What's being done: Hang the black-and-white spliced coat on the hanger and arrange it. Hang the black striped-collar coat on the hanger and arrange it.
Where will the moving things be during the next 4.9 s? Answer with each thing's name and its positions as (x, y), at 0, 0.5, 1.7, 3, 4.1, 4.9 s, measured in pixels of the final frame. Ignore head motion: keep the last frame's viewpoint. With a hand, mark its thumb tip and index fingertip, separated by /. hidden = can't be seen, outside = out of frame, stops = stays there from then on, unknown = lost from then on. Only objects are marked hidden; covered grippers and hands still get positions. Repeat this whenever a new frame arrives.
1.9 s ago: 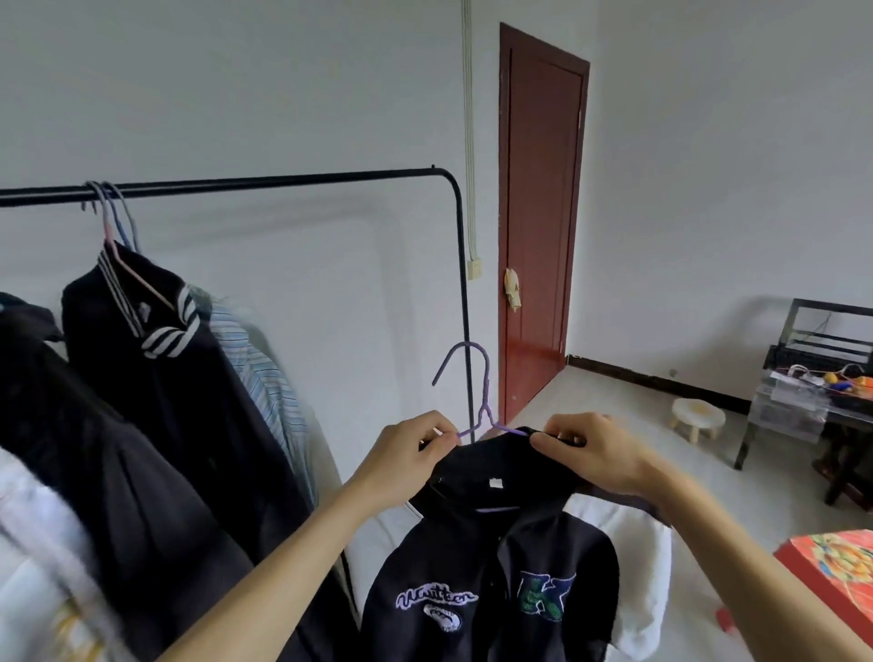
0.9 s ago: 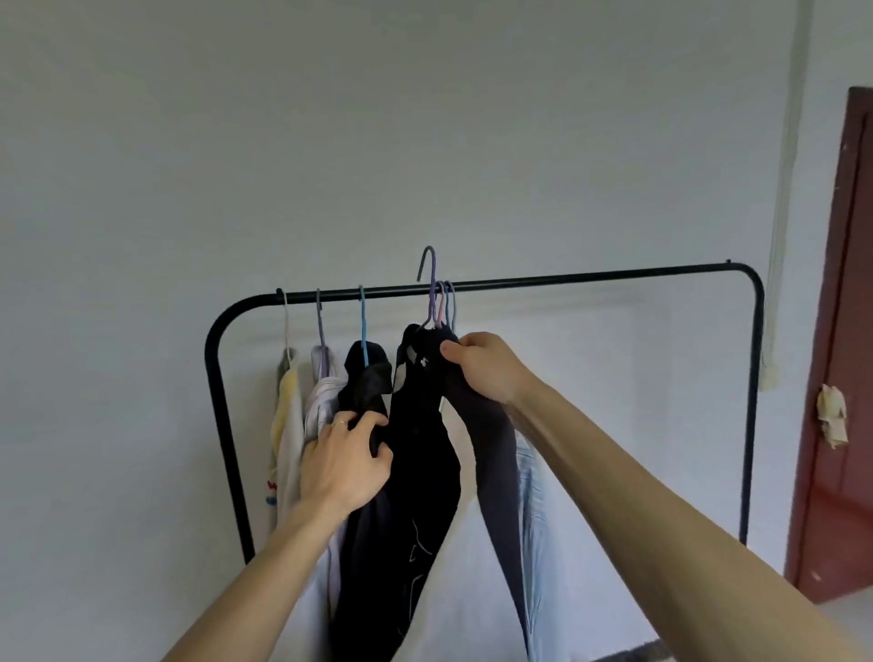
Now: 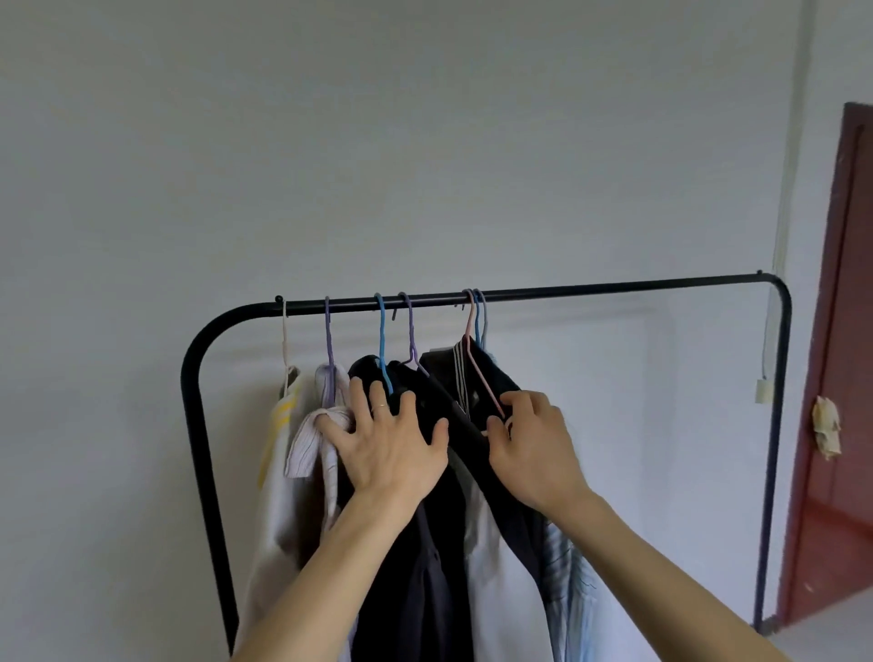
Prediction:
black striped-collar coat on pink hanger: (498, 410) (500, 492) outside outside outside outside
left hand: (441, 417)/(408, 397) (446, 406)/(436, 376) outside outside outside outside
right hand: (494, 419)/(502, 401) (480, 427)/(484, 435) outside unknown

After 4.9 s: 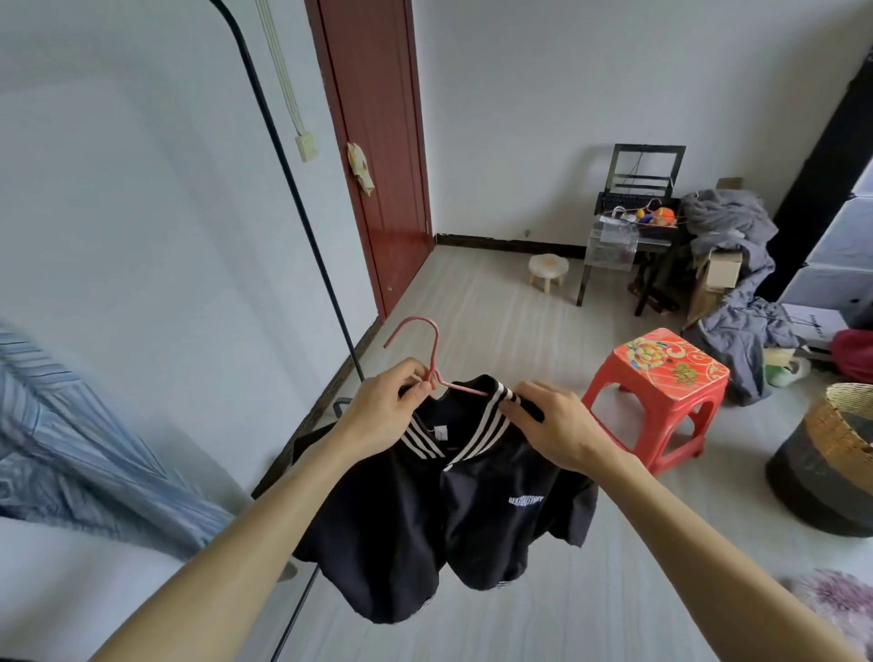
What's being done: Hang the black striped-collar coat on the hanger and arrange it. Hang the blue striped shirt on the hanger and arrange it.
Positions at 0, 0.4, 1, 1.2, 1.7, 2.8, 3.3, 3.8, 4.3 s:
black-and-white varsity coat on purple hanger: (61, 587) (61, 587) (61, 587) (61, 587) outside outside stops
black striped-collar coat on pink hanger: (436, 512) (427, 506) (340, 562) (227, 544) outside outside outside outside outside
blue striped shirt on blue hanger: (82, 450) (82, 450) (82, 450) (82, 450) (82, 450) outside outside outside (65, 286)
left hand: (428, 383)/(434, 388) (384, 416)/(388, 393) (156, 492)/(153, 475) outside outside outside outside outside outside
right hand: (504, 400)/(520, 415) (473, 399)/(481, 407) (306, 475)/(306, 478) (153, 462)/(130, 465) outside outside outside outside outside

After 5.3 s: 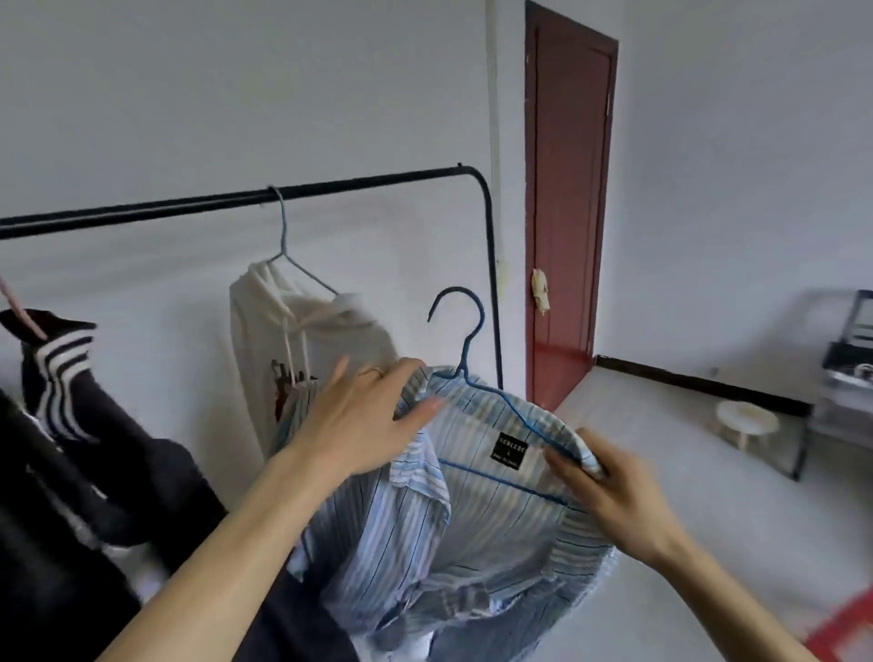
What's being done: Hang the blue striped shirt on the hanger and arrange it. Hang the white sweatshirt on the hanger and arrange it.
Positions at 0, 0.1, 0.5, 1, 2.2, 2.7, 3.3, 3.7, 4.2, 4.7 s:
black striped-collar coat on pink hanger: (143, 485) (143, 485) (143, 485) (143, 485) (143, 485) (143, 485) (143, 485) (167, 559) (104, 506) (428, 597)
blue striped shirt on blue hanger: (443, 525) (506, 556) outside outside (553, 642) (551, 635) (446, 583) (279, 463) (192, 471) (388, 535)
white bear-print hoodie on grey hanger: (300, 362) (300, 362) (300, 362) (300, 362) (300, 362) (300, 362) (300, 362) (300, 362) (300, 362) (320, 394)
left hand: (442, 392)/(425, 362) (489, 413)/(468, 416) (601, 536)/(578, 535) (588, 542)/(572, 539) (554, 508)/(551, 518) (527, 505)/(530, 499) (227, 470)/(222, 439) (105, 436)/(86, 381) (91, 395)/(33, 330) (208, 336)/(206, 316)
right hand: (548, 457)/(571, 477) (607, 479)/(631, 492) (729, 558)/(732, 571) (695, 516)/(719, 552) (606, 534)/(596, 520) (588, 535)/(623, 557) (427, 497)/(447, 513) (242, 307)/(249, 311) (125, 355)/(138, 377) (282, 345)/(296, 334)

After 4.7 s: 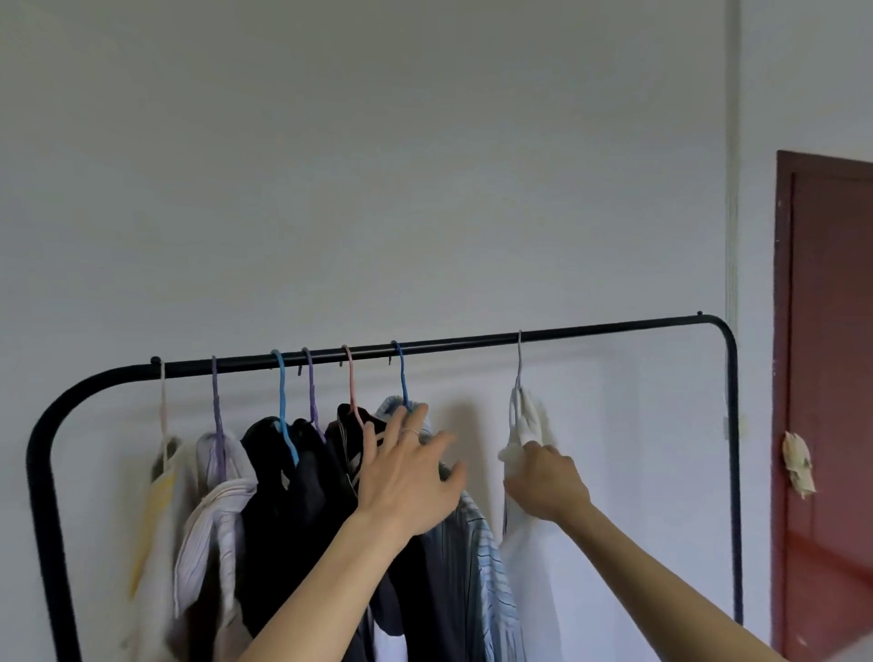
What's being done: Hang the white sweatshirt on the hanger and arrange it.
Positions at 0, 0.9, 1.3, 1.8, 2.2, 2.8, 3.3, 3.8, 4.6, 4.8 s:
white bear-print hoodie on grey hanger: (532, 532) outside outside outside outside outside outside outside (522, 539) (505, 559)
left hand: (463, 454)/(459, 434) (850, 652)/outside outside outside outside outside outside (735, 639)/(717, 658) (452, 481)/(425, 439) (435, 491)/(415, 450)
right hand: (508, 473)/(517, 463) outside outside outside outside outside outside outside (496, 419)/(484, 413) (484, 464)/(484, 469)

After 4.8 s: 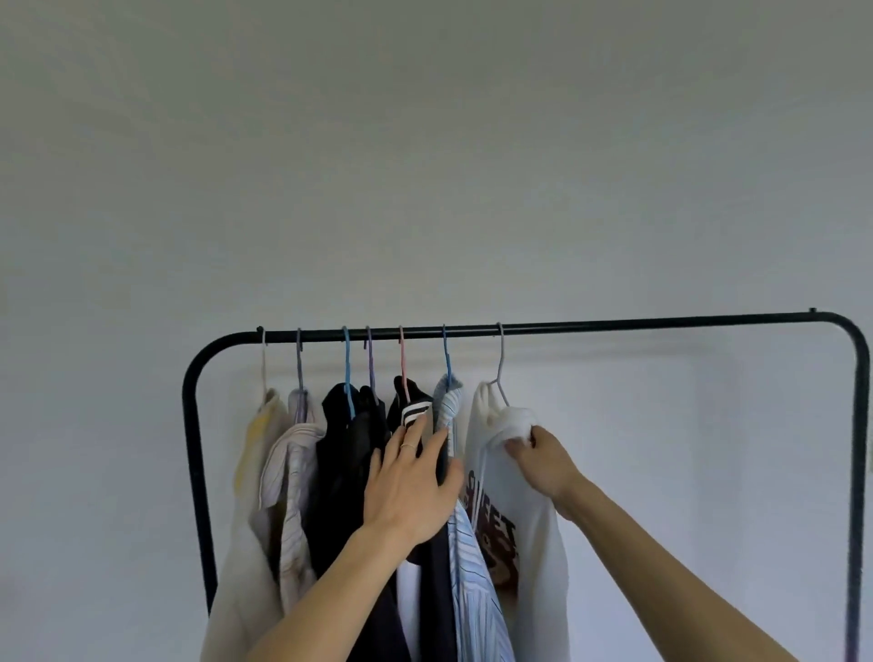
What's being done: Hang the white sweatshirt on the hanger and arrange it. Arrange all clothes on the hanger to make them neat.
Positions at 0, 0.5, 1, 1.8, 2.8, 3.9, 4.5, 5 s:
white bear-print hoodie on grey hanger: (518, 525) (523, 500) stops
black jacket on light blue hanger: (344, 498) (344, 498) (344, 498) (344, 498) (343, 554) (371, 557) (356, 551) (342, 535)
pale pink striped shirt on purple hanger: (293, 491) (293, 491) (293, 491) (284, 538) (286, 547) (316, 554) (300, 557) (292, 561)
white yellow-collared sweatshirt on pale hanger: (248, 532) (248, 532) (234, 581) (225, 562) (255, 515) stops
left hand: (455, 454)/(445, 419) (454, 475)/(449, 437) (269, 443)/(252, 410) (235, 457)/(235, 408) (317, 431)/(300, 376) (324, 456)/(333, 403) (318, 463)/(337, 414) (328, 456)/(315, 393)
right hand: (510, 440)/(509, 445) (527, 471)/(531, 447) (294, 458)/(309, 430) (325, 479)/(304, 433) (348, 452)/(367, 430) (379, 478)/(397, 411) (378, 481)/(395, 418) (360, 463)/(384, 409)

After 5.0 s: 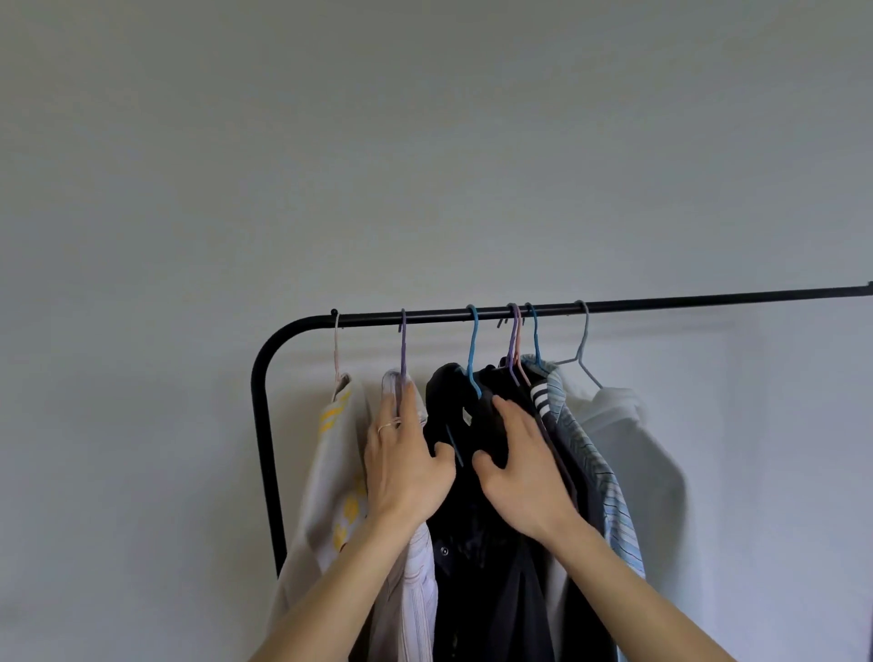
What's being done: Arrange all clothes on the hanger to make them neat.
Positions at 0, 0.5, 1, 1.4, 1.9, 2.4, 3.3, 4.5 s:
black-and-white varsity coat on purple hanger: (552, 580) (552, 580) (618, 482) (643, 496) (623, 508) (615, 504) (632, 513) (610, 500)
black striped-collar coat on pink hanger: (577, 505) (577, 505) (577, 505) (577, 505) (577, 505) (577, 505) (663, 495) (679, 488)
black jacket on light blue hanger: (484, 532) (505, 502) (514, 505) (503, 543) (516, 529) (525, 528) (569, 463) (569, 463)
pale pink striped shirt on purple hanger: (409, 560) (422, 482) stops
left hand: (436, 447)/(411, 381) (512, 441)/(506, 413) (502, 433)/(504, 392) (492, 436)/(492, 392) (500, 433)/(496, 391) (515, 444)/(490, 383) (573, 420)/(568, 387) (574, 416)/(566, 374)
right hand: (483, 454)/(494, 396) (572, 471)/(558, 430) (534, 435)/(533, 425) (608, 427)/(586, 392) (563, 438)/(534, 406) (559, 439)/(547, 408) (620, 424)/(601, 403) (644, 429)/(624, 375)

